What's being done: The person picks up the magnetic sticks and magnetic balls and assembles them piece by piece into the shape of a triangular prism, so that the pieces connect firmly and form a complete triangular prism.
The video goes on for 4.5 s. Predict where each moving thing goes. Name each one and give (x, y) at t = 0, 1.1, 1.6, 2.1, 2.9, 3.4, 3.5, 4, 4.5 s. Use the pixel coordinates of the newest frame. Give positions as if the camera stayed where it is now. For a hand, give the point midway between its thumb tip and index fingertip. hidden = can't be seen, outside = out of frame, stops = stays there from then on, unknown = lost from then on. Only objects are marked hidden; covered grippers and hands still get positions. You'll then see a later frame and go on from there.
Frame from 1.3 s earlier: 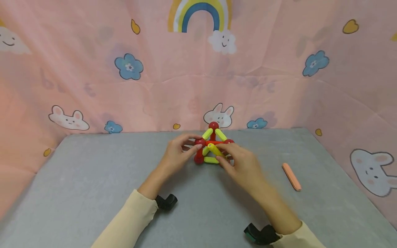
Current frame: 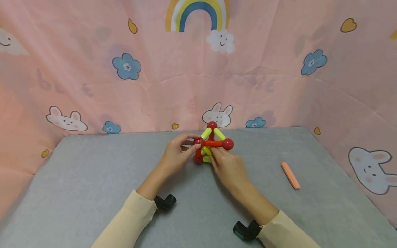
magnetic stick-and-ball prism frame: (213, 145) (213, 145) (217, 147) (219, 152) (217, 149) stops
yellow magnetic stick: (208, 152) (213, 153) (219, 153) hidden hidden hidden hidden hidden hidden
peach magnetic stick: (290, 176) (290, 176) (290, 176) (290, 176) (290, 176) (290, 176) (290, 176) (274, 167) (236, 157)
left hand: (206, 141) (207, 142) (215, 150) (217, 149) (214, 151) (215, 150) (215, 151) (213, 148) (213, 148)
right hand: (215, 154) (236, 154) (235, 152) (237, 158) (232, 160) (283, 158) (289, 164) (274, 164) (237, 157)

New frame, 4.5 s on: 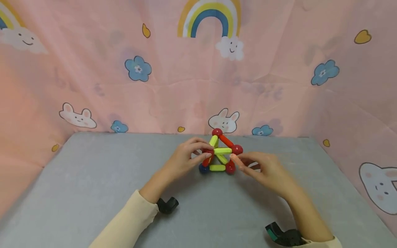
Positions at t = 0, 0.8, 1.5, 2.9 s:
peach magnetic stick: (240, 164) (223, 163) (220, 163) (218, 159)
right hand: (242, 164) (225, 163) (222, 162) (222, 160)

